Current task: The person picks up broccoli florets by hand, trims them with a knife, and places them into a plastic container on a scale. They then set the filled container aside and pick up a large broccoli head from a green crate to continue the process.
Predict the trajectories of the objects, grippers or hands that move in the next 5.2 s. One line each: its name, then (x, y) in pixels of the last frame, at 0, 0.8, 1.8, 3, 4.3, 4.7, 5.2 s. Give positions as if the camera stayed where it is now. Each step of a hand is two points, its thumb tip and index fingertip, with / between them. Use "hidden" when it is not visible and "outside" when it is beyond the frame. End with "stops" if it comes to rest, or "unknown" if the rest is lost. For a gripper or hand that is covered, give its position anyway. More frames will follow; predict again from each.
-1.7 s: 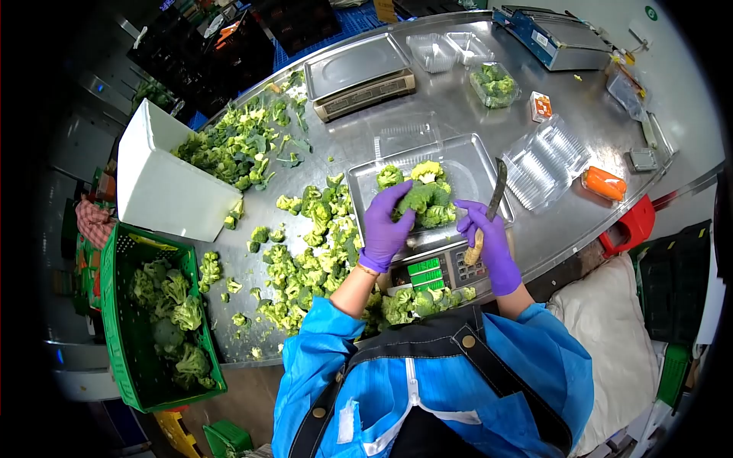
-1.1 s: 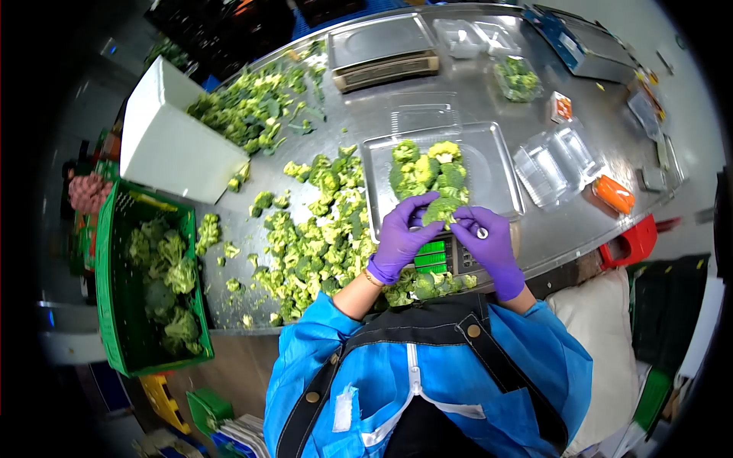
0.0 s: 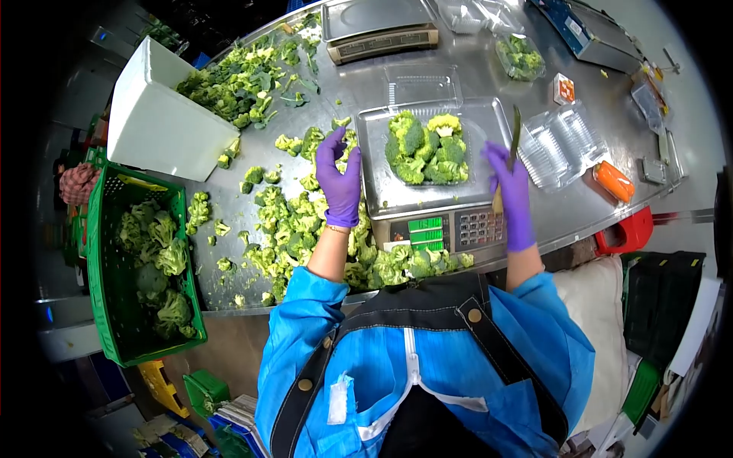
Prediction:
curved knife with wooden handle: (510, 160) (498, 134) (491, 172) (489, 174) (489, 177) (489, 177) (515, 91)
clear clamshell container of broccoli: (426, 143) (427, 147) (431, 146) (431, 150) (424, 150) (428, 148) (486, 60)
left hand: (357, 151)/(344, 132) (420, 185)/(374, 146) (406, 179)/(404, 154) (439, 188)/(451, 158) (386, 170)/(384, 170) (383, 160)/(387, 164) (369, 161)/(386, 159)
right hand: (492, 154)/(489, 145) (482, 123)/(477, 108) (474, 177)/(474, 167) (469, 185)/(473, 181) (470, 183)/(471, 180) (473, 179)/(474, 179) (508, 75)/(499, 76)

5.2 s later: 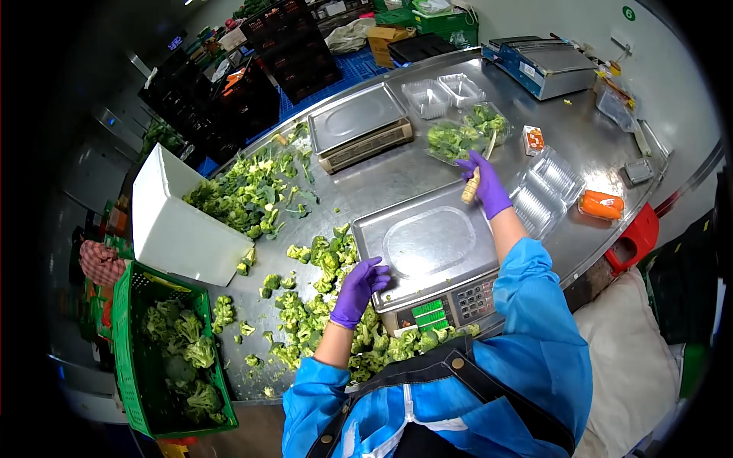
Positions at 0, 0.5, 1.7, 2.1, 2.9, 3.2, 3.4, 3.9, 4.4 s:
curved knife with wooden handle: (481, 167) (531, 224) (490, 150) (510, 116) (527, 183) (448, 250) (434, 271) (377, 303) (365, 300)
clear clamshell container of broccoli: (489, 121) (489, 121) (487, 117) (498, 114) (456, 167) (396, 268) (396, 270) (403, 263) (405, 257)
left hand: (365, 265)/(380, 260) (369, 299)/(380, 290) (368, 283)/(377, 277) (366, 279)/(376, 273) (416, 278)/(388, 246) (388, 306)/(356, 276) (383, 310)/(358, 282) (385, 308)/(366, 287) (389, 306)/(375, 291)
right hand: (472, 155)/(465, 157) (530, 231)/(536, 230) (489, 121)/(490, 130) (500, 112)/(511, 114) (505, 185)/(508, 167) (442, 273)/(441, 255) (424, 282)/(416, 251) (389, 306)/(364, 275) (385, 301)/(361, 270)

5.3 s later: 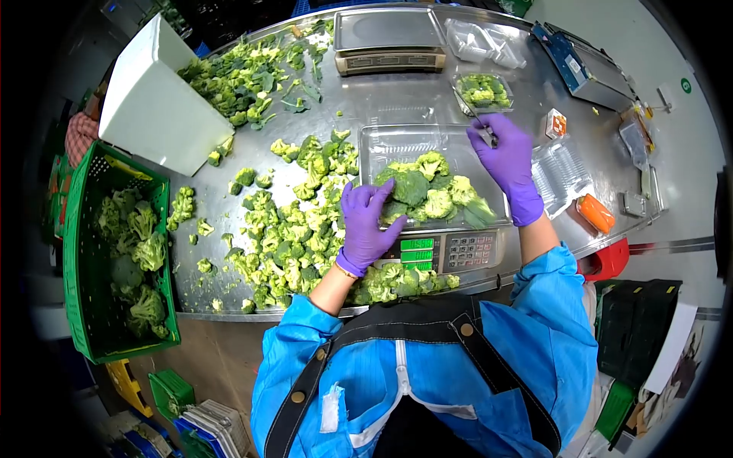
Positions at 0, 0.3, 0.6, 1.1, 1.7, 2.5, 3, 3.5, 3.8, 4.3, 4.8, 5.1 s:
curved knife with wooden handle: (481, 124) (502, 157) (539, 213) (521, 258) (478, 173) (482, 234) (525, 235) (548, 337) (499, 365) (496, 357) (478, 327) (479, 311)
pale green broccoli floret: (462, 190) (462, 190) (462, 190) (462, 190) (468, 187) (164, 266) hidden hidden hidden hidden hidden hidden
left hand: (406, 220)/(397, 181) (450, 218)/(453, 183) (460, 259)/(474, 245) (453, 291)/(462, 282) (449, 286)/(453, 279) (187, 295)/(190, 261) (317, 248)/(316, 225) (418, 291)/(429, 282) (445, 299)/(460, 294) (485, 298)/(506, 285) (486, 299)/(504, 273) (473, 285)/(485, 257)
right hand: (469, 136)/(476, 119) (491, 168)/(492, 165) (522, 223)/(521, 223) (511, 267)/(521, 257) (475, 196)/(488, 170) (458, 254)/(452, 227) (502, 237)/(497, 230) (548, 325)/(545, 322) (499, 356)/(495, 356) (494, 351)/(490, 350) (476, 327)/(473, 328) (478, 305)/(477, 310)

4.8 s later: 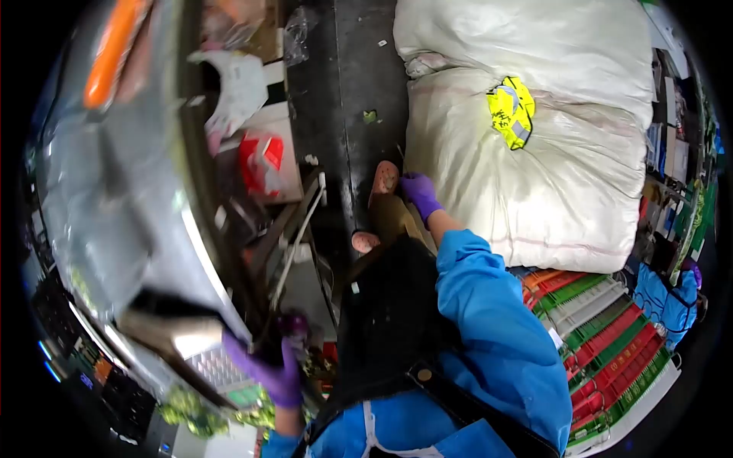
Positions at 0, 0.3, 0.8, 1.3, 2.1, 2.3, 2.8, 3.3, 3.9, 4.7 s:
curved knife with wooden handle: (403, 169) (394, 126) (376, 123) (316, 260) (165, 412) (164, 415) (134, 422) (154, 432) (174, 452) (175, 427)
green broccoli floret: (370, 116) (370, 116) (361, 118) (273, 226) (174, 417) stops
small broccoli floret: (242, 417) (242, 417) (242, 417) (242, 417) (242, 417) (242, 417) (242, 417) (242, 415) (228, 453) (197, 433)
left hand: (283, 343)/(230, 337) (278, 310)/(229, 309) (270, 307)/(223, 309) (276, 353)/(228, 345) (271, 450)/(259, 450) (277, 443)/(270, 442) (275, 439)/(271, 438) (249, 417)/(238, 419) outside/(224, 455) (199, 450)/(182, 449)
right hand: (401, 178)/(404, 177) (383, 128)/(391, 126) (366, 118)/(368, 122) (306, 189)/(264, 260) (182, 421)/(160, 408) (181, 424)/(158, 407) (147, 423)/(139, 408) (160, 425)/(148, 408) (173, 443)/(163, 427) (173, 423)/(166, 407)

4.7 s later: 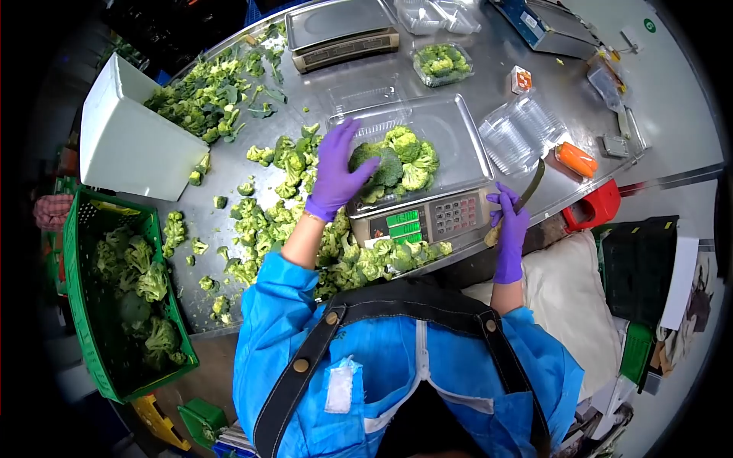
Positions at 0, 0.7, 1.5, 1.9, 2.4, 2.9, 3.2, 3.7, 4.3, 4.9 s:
curved knife with wooden handle: (518, 204) (501, 200) (497, 193) (496, 194) (491, 194) (437, 154) (472, 147) (487, 147) (463, 174) (456, 177)
green broccoli floret: (426, 157) (426, 157) (426, 157) (426, 157) (426, 157) (421, 145) (441, 146) hidden hidden hidden
left hand: (377, 162)/(360, 124) (325, 205)/(316, 190) (333, 185)/(326, 174) (339, 141)/(330, 131) (344, 133)/(330, 116) (351, 137)/(334, 118) (354, 139)/(336, 118) (359, 178)/(346, 158) (362, 202)/(348, 186) (360, 200)/(357, 195)
right hand: (503, 193)/(498, 185) (487, 190)/(481, 183) (480, 186)/(476, 180) (479, 188)/(475, 181) (473, 186)/(472, 178) (417, 146)/(425, 125) (451, 140)/(446, 135) (469, 138)/(467, 128) (444, 173)/(446, 159) (440, 180)/(439, 178)

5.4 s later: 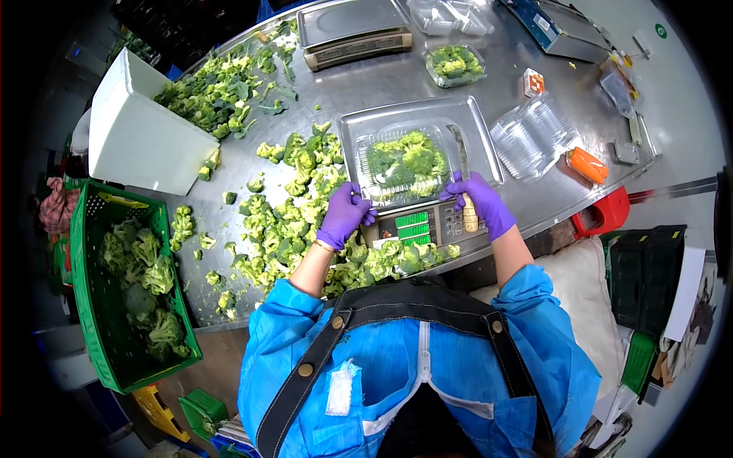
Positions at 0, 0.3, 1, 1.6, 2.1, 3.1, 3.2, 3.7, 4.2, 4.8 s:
curved knife with wooden handle: (465, 179) (463, 177) (512, 120) (528, 148) (548, 150) (475, 201) (478, 199) (454, 214) (420, 223) (336, 256)
clear clamshell container of broccoli: (402, 166) (402, 165) (470, 87) (509, 64) stops
empty clear clamshell container: (535, 136) (535, 136) (535, 136) (532, 136) (528, 140) (419, 138) stops
long-stemmed broccoli floret: hidden hidden hidden hidden hidden hidden hidden (271, 252) (284, 243) (327, 250)
left hand: (368, 201)/(365, 193) (369, 202)/(364, 193) (353, 155)/(363, 145) (350, 193)/(358, 183) (372, 270)/(380, 255) (277, 256)/(263, 238) (259, 257)/(251, 242) (280, 256)/(269, 241) (284, 257)/(269, 226) (320, 265)/(317, 244)
right hand: (449, 188)/(452, 184) (447, 189)/(451, 184) (500, 103)/(495, 104) (525, 156)/(531, 157) (540, 169)/(546, 166) (461, 203)/(458, 183) (463, 203)/(462, 185) (438, 212)/(434, 200) (400, 227)/(395, 210) (353, 249)/(327, 224)

